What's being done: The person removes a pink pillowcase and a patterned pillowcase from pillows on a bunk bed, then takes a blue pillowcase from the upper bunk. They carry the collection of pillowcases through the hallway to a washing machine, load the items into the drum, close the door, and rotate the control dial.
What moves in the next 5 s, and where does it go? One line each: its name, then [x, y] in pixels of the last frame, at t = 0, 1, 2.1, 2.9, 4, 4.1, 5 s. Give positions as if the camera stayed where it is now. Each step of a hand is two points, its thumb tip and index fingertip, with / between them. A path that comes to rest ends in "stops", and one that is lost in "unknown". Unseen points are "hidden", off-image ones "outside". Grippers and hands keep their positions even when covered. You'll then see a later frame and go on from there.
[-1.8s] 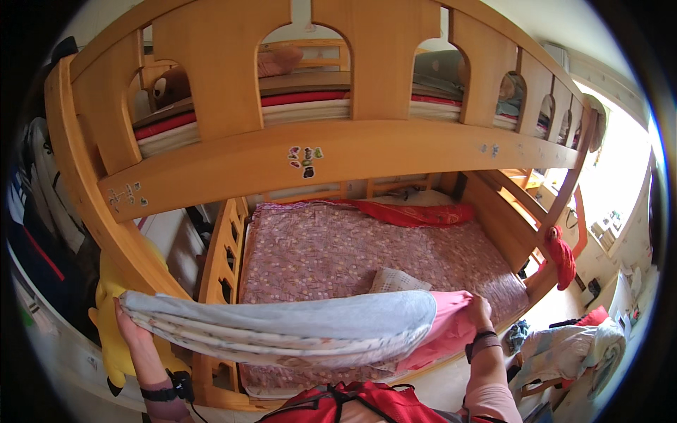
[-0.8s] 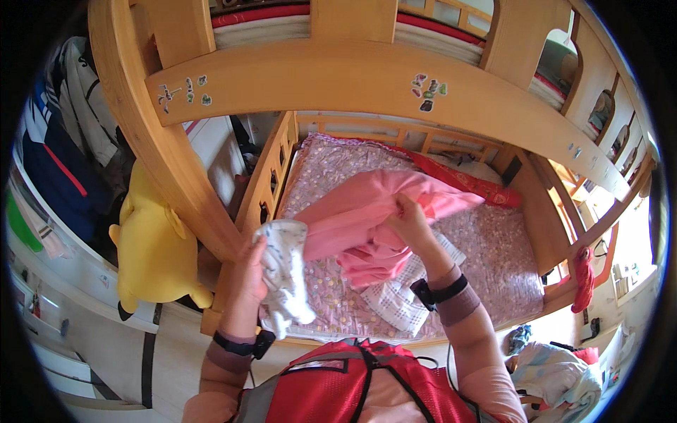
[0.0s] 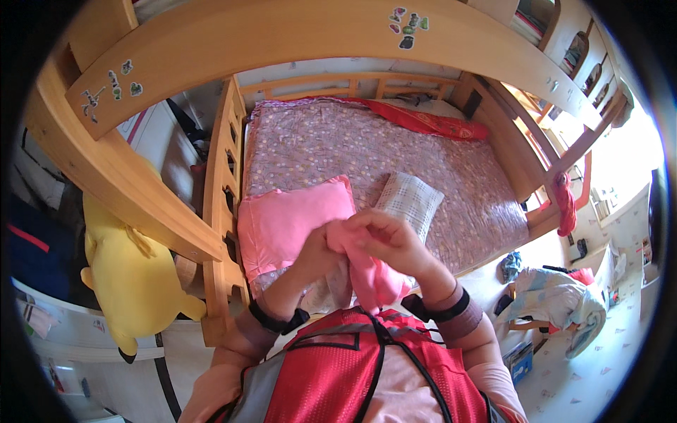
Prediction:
pink pillowcase: [368, 270] [341, 231] stops
blue-green pillowcase: [528, 2] [528, 2] [528, 2] [547, 22] [582, 49] stops
tan pillow with striped side: hidden [583, 46] [583, 46] outside outside outside [562, 12]
left hand: [353, 256]/[360, 232] [378, 158]/[380, 150] [516, 56]/[525, 22] [522, 60]/[531, 27] [519, 56]/[532, 25] [519, 56]/[531, 25] [537, 53]/[543, 27]
right hand: [364, 237]/[355, 228] [495, 161]/[493, 156] [551, 42]/[552, 35] [550, 23]/[542, 16] [566, 54]/[571, 47] [567, 61]/[569, 57] [562, 45]/[555, 36]

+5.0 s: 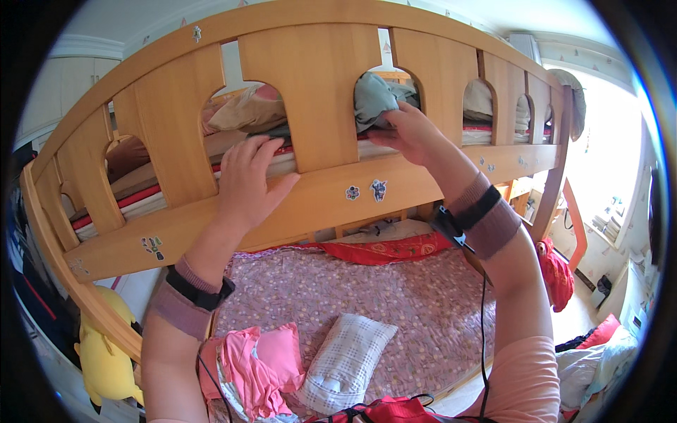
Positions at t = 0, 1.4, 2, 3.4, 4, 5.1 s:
blue-green pillowcase: [378, 98] [363, 95] outside [282, 62] [400, 344] [322, 379]
tan pillow with striped side: [249, 109] hidden hidden [251, 128] [326, 413] [353, 360]
left hand: [291, 178]/[278, 139] [353, 9]/[341, 13] outside [169, 200]/[158, 195] [304, 374]/[291, 319] [345, 375]/[345, 376]
right hand: [381, 113]/[373, 109] [352, 39]/[354, 27] [371, 89]/[366, 86] [325, 204]/[319, 183] [500, 338]/[483, 322] [372, 366]/[372, 359]

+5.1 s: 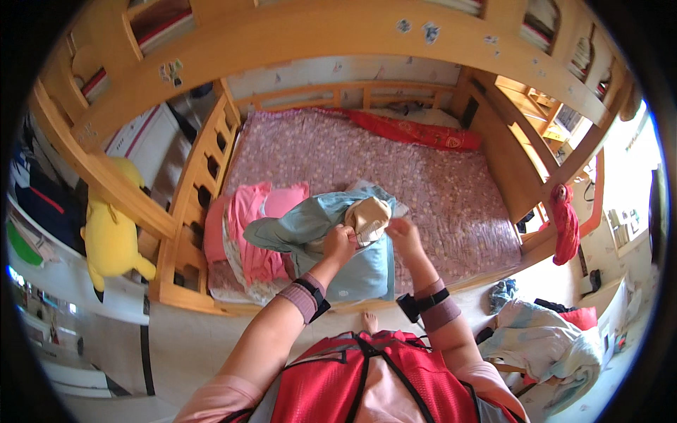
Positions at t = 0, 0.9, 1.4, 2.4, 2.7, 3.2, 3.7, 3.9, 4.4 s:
blue-green pillowcase: [328, 238] [319, 267] [340, 276] [342, 287] [360, 300] [356, 292] [348, 302] [337, 305] [317, 277]
tan pillow with striped side: [365, 220] [348, 249] [354, 258] [376, 249] [390, 261] [398, 270] [389, 292] [375, 298] [384, 278]
left hand: [353, 237]/[352, 238] [319, 233]/[317, 225] [298, 244]/[297, 238] [317, 267]/[320, 259] [332, 290]/[334, 282] [357, 305]/[354, 291] [348, 303]/[345, 298] [346, 261]/[342, 240] [294, 243]/[296, 239]
right hand: [382, 232]/[383, 226] [388, 274]/[382, 271] [409, 264]/[405, 258] [363, 263]/[366, 251] [399, 278]/[402, 269] [405, 258]/[434, 232] [398, 277]/[406, 248] [386, 290]/[376, 259] [422, 281]/[412, 257]

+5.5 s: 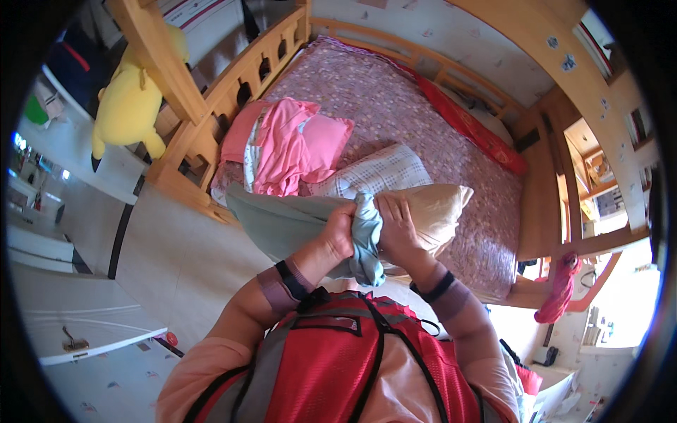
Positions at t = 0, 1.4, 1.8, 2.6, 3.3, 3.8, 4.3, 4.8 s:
blue-green pillowcase: [301, 227] [319, 174] [342, 163] [270, 152] [252, 192] [382, 165] [355, 165] [306, 167]
tan pillow with striped side: [413, 220] [455, 208] [464, 195] [455, 177] [436, 202] stops
left hand: [359, 202]/[366, 207] [179, 127]/[191, 129] [270, 181]/[274, 173] [119, 167]/[123, 175] [267, 109]/[265, 101] [330, 169]/[326, 140] [328, 124]/[356, 118] [234, 87]/[259, 83]
right hand: [378, 232]/[377, 203] [503, 209]/[511, 198] [514, 191]/[516, 182] [536, 194]/[541, 183] [356, 193]/[356, 152] [412, 122]/[384, 120] [416, 142]/[415, 127] [403, 141]/[397, 140]

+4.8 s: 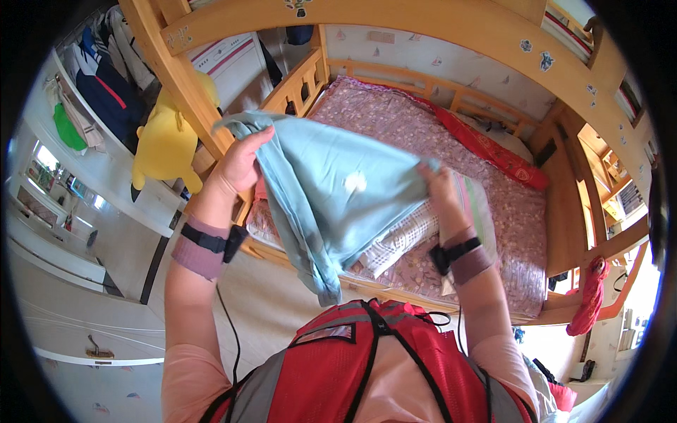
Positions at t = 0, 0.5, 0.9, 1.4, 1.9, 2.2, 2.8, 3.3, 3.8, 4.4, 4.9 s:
pink pillowcase: [261, 190] [261, 190] [261, 190] [261, 190] [261, 190] [261, 190] [261, 190] [242, 125] [264, 126] [262, 183] [176, 168]
white patterned pillowcase: [279, 202] [279, 202] [279, 202] [279, 202] [279, 202] [279, 202] [279, 202] [282, 196] [281, 201] [284, 240] hidden
blue-green pillowcase: [333, 196] [331, 185] [329, 196] [352, 245] [367, 214] [365, 213] [355, 233] [364, 223] [360, 236] [361, 241] [284, 214]
left hand: [268, 129]/[288, 125] [235, 144]/[246, 138] [237, 166]/[245, 167] [343, 231]/[349, 207] [328, 173]/[348, 173] [321, 190]/[334, 190] [323, 226]/[326, 232] [300, 204]/[288, 204] [329, 185]/[325, 186] [328, 231]/[332, 235] [274, 243]/[286, 240]
right hand: [419, 169]/[415, 169] [449, 127]/[444, 122] [435, 160]/[430, 166] [366, 190]/[354, 193] [359, 245]/[371, 212] [397, 212]/[392, 205] [380, 211]/[372, 211] [390, 210]/[383, 214] [393, 226]/[389, 226] [369, 225]/[375, 221] [283, 274]/[281, 260]

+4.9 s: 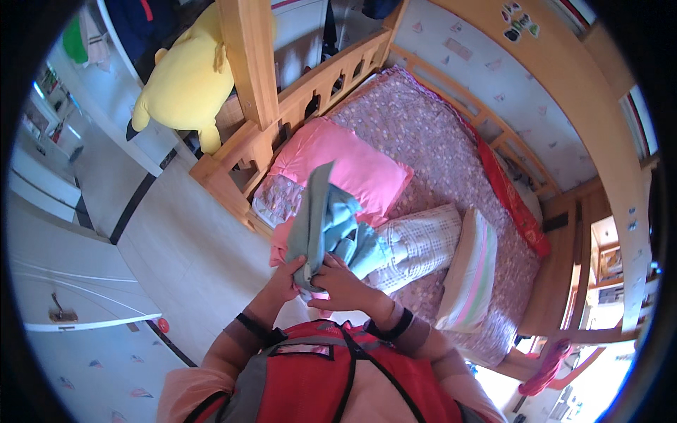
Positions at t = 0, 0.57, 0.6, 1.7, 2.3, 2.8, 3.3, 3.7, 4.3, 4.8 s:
pink pillowcase: [284, 241] [199, 230] [195, 228] [173, 196] [179, 195] [164, 187] [117, 209] [76, 219] [56, 221] [56, 189]
white patterned pillowcase: hidden hidden hidden [232, 254] hidden hidden [187, 259] [142, 257] [94, 252] [89, 197]
blue-green pillowcase: [326, 227] [245, 232] [241, 231] [221, 252] [224, 250] [219, 231] [185, 217] [131, 208] [101, 210] [89, 176]
pink pillow: [344, 167] [344, 167] [344, 167] [344, 167] [350, 151] [359, 160] [330, 165] [330, 165] [330, 165] hidden
left hand: [301, 256]/[315, 254] [231, 250]/[243, 245] [228, 248]/[241, 243] [204, 272]/[206, 267] [206, 276]/[209, 271] [199, 252]/[203, 243] [168, 245]/[172, 232] [120, 234]/[125, 215] [92, 214]/[92, 206] [75, 215]/[77, 214]
right hand: [314, 305]/[312, 285] [248, 274]/[243, 265] [246, 269]/[242, 261] [308, 189]/[312, 192] [353, 154]/[347, 160] [409, 143]/[407, 142] [268, 154]/[266, 158] [140, 225]/[144, 192] [106, 224]/[104, 213] [89, 186]/[87, 181]

